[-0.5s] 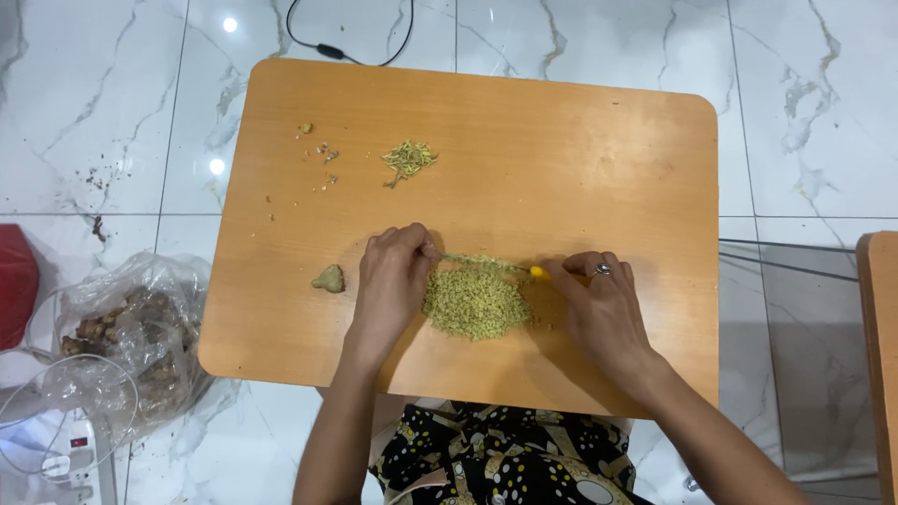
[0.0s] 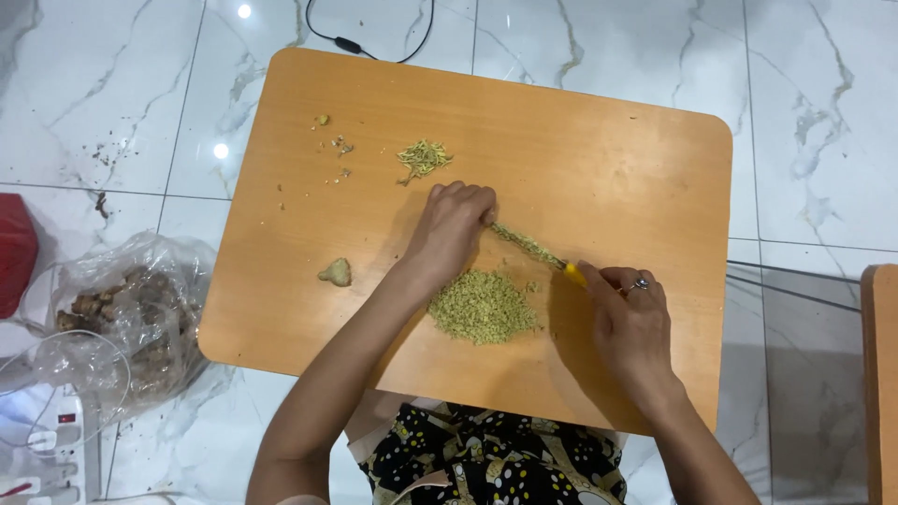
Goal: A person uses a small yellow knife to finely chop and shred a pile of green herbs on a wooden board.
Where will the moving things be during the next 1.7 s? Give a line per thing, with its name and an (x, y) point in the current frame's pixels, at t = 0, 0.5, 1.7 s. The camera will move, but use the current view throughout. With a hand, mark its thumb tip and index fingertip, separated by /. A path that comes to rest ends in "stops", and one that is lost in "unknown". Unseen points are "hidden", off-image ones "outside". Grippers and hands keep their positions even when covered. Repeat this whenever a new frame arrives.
small yellow-handled knife: (556, 261) (529, 272) (552, 273)
left hand: (483, 219)/(483, 225) (444, 243)/(452, 244) (469, 233)/(465, 242)
right hand: (603, 288)/(579, 268) (583, 293)/(558, 277) (596, 292)/(578, 276)

